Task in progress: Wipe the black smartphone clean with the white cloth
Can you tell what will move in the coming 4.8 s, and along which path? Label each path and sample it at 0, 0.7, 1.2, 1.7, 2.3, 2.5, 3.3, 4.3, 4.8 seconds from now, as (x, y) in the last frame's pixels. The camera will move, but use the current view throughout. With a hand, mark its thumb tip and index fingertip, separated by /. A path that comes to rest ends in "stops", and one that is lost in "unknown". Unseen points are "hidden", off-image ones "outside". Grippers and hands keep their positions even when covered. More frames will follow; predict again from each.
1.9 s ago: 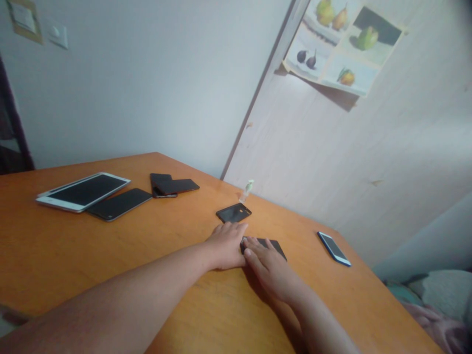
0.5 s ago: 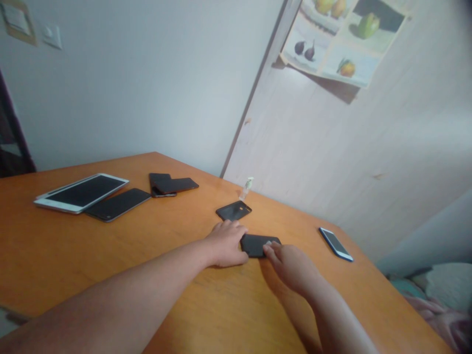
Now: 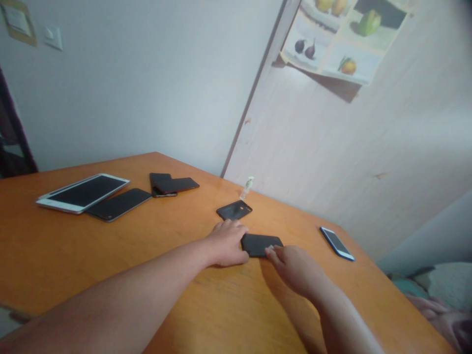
small white cloth: (270, 249) (253, 253) (258, 251) (250, 251) (249, 248) (264, 246) (244, 239) (250, 239) (257, 238)
left hand: (248, 257)/(249, 237) (250, 258)/(249, 238) (247, 257)/(249, 238) (251, 259)/(249, 238) (248, 257)/(249, 238) (246, 257)/(249, 237) (247, 255)/(249, 224) (253, 257)/(250, 227) (256, 260)/(250, 238)
right hand: (266, 249)/(270, 263) (257, 256)/(256, 266) (261, 254)/(261, 266) (255, 256)/(251, 264) (255, 252)/(249, 259) (265, 249)/(262, 260) (248, 244)/(242, 252) (253, 247)/(249, 238) (259, 247)/(255, 240)

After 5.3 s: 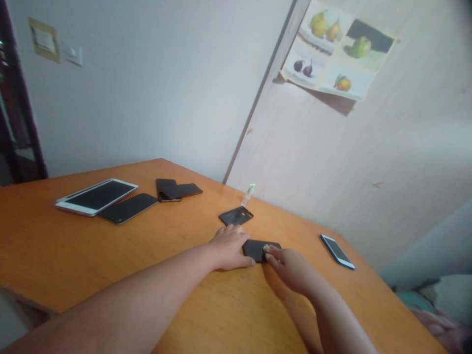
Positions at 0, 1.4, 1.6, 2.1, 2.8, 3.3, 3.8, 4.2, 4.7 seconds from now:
small white cloth: (266, 249) (273, 247) (255, 245) (248, 243) (255, 237) (261, 239) (273, 244) (275, 248) (279, 249)
right hand: (269, 258)/(263, 257) (277, 249)/(272, 249) (260, 252)/(255, 254) (250, 256)/(243, 245) (257, 249)/(253, 237) (262, 252)/(257, 240) (271, 255)/(265, 245) (275, 260)/(266, 255) (278, 257)/(273, 257)

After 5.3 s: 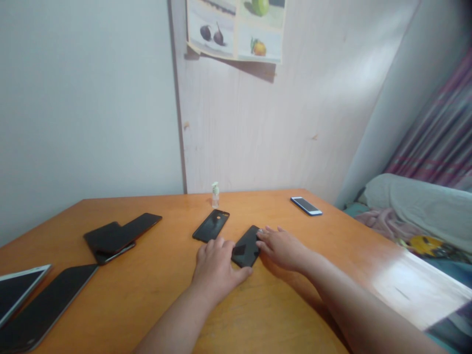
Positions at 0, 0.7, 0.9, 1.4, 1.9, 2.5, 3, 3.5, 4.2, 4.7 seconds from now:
small white cloth: (260, 233) (248, 230) (246, 233) (247, 231) (247, 230) (253, 226) (255, 228) (261, 230) (246, 260) (248, 260)
left hand: (250, 270)/(236, 253) (249, 270)/(237, 253) (250, 270)/(235, 241) (248, 270)/(230, 233) (248, 270)/(228, 234) (246, 269)/(230, 235) (246, 270)/(233, 239) (242, 268)/(234, 244) (244, 270)/(237, 252) (242, 269)/(237, 251)
right hand: (257, 246)/(254, 242) (251, 241)/(244, 232) (248, 243)/(242, 234) (248, 244)/(242, 234) (248, 242)/(243, 232) (251, 238)/(248, 228) (253, 242)/(250, 232) (261, 244)/(256, 233) (263, 275)/(248, 274) (263, 270)/(257, 273)

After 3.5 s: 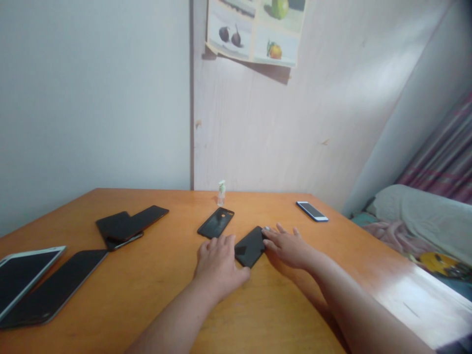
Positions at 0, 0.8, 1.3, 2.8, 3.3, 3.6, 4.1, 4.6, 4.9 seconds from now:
small white cloth: (265, 231) (249, 259) (251, 259) (242, 248) (243, 240) (254, 229) (267, 239) (241, 244) (246, 236)
left hand: (244, 267)/(237, 242) (246, 269)/(240, 250) (245, 268)/(240, 250) (248, 268)/(239, 252) (249, 267)/(239, 251) (249, 268)/(239, 250) (250, 268)/(238, 251) (247, 266)/(238, 250) (247, 267)/(235, 235)
right hand: (264, 245)/(259, 234) (265, 275)/(250, 273) (266, 270)/(259, 273) (249, 260)/(241, 257) (250, 253)/(239, 244) (255, 241)/(250, 231) (268, 247)/(263, 247) (247, 257)/(237, 246) (250, 248)/(242, 238)

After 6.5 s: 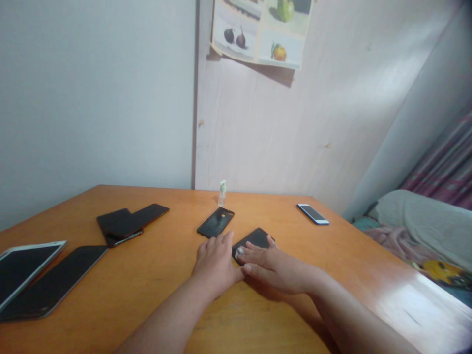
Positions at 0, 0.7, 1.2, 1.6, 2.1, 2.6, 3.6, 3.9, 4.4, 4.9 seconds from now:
small white cloth: (240, 253) (264, 237) (260, 240) (256, 249) (252, 254) (250, 255) (240, 261) (237, 245) (251, 245) (248, 242)
left hand: (246, 267)/(234, 234) (247, 269)/(236, 237) (247, 270)/(235, 238) (247, 270)/(236, 241) (248, 270)/(238, 250) (249, 272)/(237, 252) (247, 270)/(235, 245) (248, 274)/(235, 243) (248, 274)/(234, 238) (248, 273)/(235, 246)
right hand: (249, 268)/(236, 258) (266, 248)/(262, 247) (267, 245)/(259, 247) (261, 250)/(260, 251) (257, 255)/(258, 257) (255, 256)/(256, 258) (247, 262)/(244, 264) (240, 255)/(239, 258) (255, 244)/(258, 247) (252, 245)/(250, 248)

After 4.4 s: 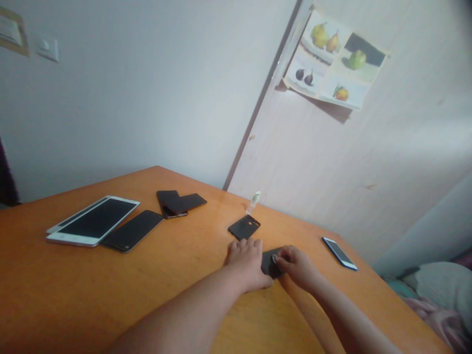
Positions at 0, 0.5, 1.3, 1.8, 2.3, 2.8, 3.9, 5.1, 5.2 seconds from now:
small white cloth: (274, 259) (273, 255) hidden hidden hidden hidden hidden (293, 255) (294, 255)
left hand: (272, 284)/(262, 246) (271, 283)/(262, 254) (268, 274)/(262, 245) (272, 280)/(262, 250) (272, 283)/(262, 257) (269, 280)/(263, 255) (266, 276)/(263, 254) stops
right hand: (279, 259)/(281, 263) (277, 259)/(273, 261) (268, 274)/(257, 257) (275, 260)/(272, 248) (281, 265)/(277, 250) (289, 276)/(280, 259) (287, 294)/(277, 267) (297, 256)/(295, 258) (296, 255)/(296, 257)

